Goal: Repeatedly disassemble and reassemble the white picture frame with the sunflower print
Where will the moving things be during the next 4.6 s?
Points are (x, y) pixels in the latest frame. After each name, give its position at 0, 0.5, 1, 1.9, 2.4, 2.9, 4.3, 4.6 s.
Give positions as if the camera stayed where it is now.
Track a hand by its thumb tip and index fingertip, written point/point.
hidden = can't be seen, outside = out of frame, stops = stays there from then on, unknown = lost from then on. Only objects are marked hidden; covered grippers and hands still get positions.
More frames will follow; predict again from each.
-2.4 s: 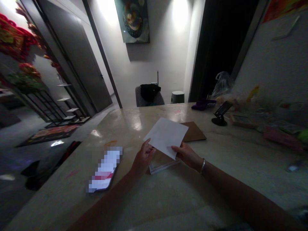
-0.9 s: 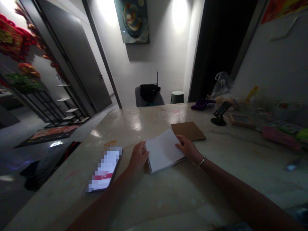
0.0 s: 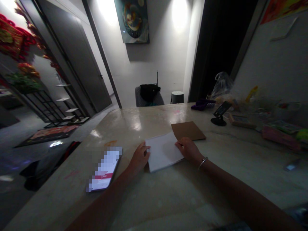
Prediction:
brown backing board with stand: (188, 131) (188, 131) (188, 131) (186, 132) (185, 130) (177, 129) (166, 146) (165, 149)
right hand: (176, 144)/(176, 148) (176, 147)/(174, 148) (179, 145)/(176, 142) (192, 134)/(197, 128) (197, 128)/(200, 125) (184, 135)/(182, 134) (180, 143)/(176, 143) unknown

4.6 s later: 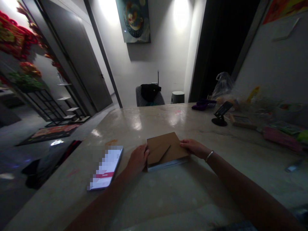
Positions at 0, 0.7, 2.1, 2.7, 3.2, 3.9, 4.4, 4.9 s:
left hand: (148, 150)/(149, 146) (147, 159)/(149, 146) (152, 165)/(149, 147) (144, 155)/(150, 146) (146, 160)/(150, 141) (147, 153)/(149, 141) (144, 145)/(142, 133) (148, 148)/(148, 137)

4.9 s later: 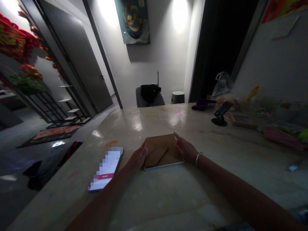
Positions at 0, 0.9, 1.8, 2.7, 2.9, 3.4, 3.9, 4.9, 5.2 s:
sunflower print with white back: hidden hidden hidden hidden (166, 138) (163, 141) (163, 148) stops
white picture frame: (164, 151) (164, 147) (163, 138) (166, 139) (167, 139) (163, 143) (164, 149) stops
brown backing board with stand: (163, 150) (164, 146) (163, 135) hidden hidden hidden hidden hidden hidden
left hand: (147, 149)/(147, 138) (146, 147)/(147, 143) (147, 145)/(147, 137) (151, 147)/(151, 141) (152, 148)/(152, 141) (154, 152)/(156, 152) (150, 147)/(151, 158) (141, 141)/(147, 148) (148, 145)/(151, 144)
right hand: (177, 146)/(174, 133) (175, 148)/(173, 141) (170, 152)/(167, 139) unknown

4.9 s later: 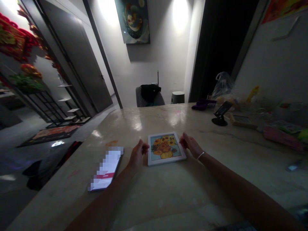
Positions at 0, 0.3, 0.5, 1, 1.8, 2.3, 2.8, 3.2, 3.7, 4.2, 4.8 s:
sunflower print with white back: (165, 147) (165, 147) (164, 146) (170, 139) hidden hidden hidden hidden hidden hidden hidden
white picture frame: (166, 148) (166, 148) (165, 147) (171, 141) (155, 145) (155, 145) (166, 152) (169, 151) (171, 148) (171, 148) (169, 151)
brown backing board with stand: hidden hidden hidden hidden (156, 142) (155, 143) (165, 150) (168, 149) (170, 147) (171, 146) (169, 150)
left hand: (142, 140)/(148, 148) (149, 144)/(151, 144) (151, 147)/(152, 144) (161, 155)/(162, 149) (144, 141)/(156, 142) (141, 141)/(149, 142) (155, 147)/(161, 147) (156, 148)/(161, 147) (160, 160)/(161, 144) (161, 161)/(157, 142) (157, 150)/(158, 142)
right hand: (183, 134)/(181, 144) (179, 140)/(179, 142) (178, 139)/(177, 139) (184, 133)/(174, 134) (167, 166)/(161, 147) (171, 154)/(166, 149) (169, 162)/(163, 146) (172, 152)/(166, 143) (177, 144)/(172, 137) (177, 141)/(173, 139) (175, 145)/(171, 141)

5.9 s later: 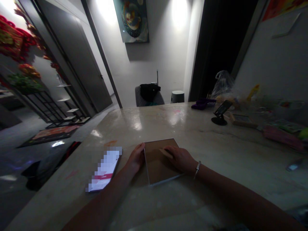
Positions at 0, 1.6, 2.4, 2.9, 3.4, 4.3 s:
white picture frame: (163, 161) hidden hidden (159, 156) stops
brown backing board with stand: (163, 160) (161, 158) (193, 132) (188, 132) stops
right hand: (169, 157)/(163, 150) (170, 150)/(165, 145) (194, 134)/(192, 130) (176, 141)/(173, 143) (168, 158)/(167, 148) (164, 168)/(164, 148)

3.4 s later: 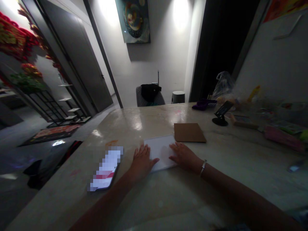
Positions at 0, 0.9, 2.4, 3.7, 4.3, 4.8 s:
sunflower print with white back: (162, 153) (162, 153) (162, 153) (162, 152) (166, 142) (168, 136)
left hand: (158, 159)/(151, 149) (162, 161)/(155, 147) (161, 162)/(153, 149) (145, 146)/(147, 140) (164, 160)/(172, 154) (154, 149)/(150, 136)
right hand: (170, 158)/(169, 147) (166, 167)/(166, 147) (164, 166)/(165, 148) (167, 158)/(166, 146) (174, 144)/(162, 146) (177, 142)/(174, 137)

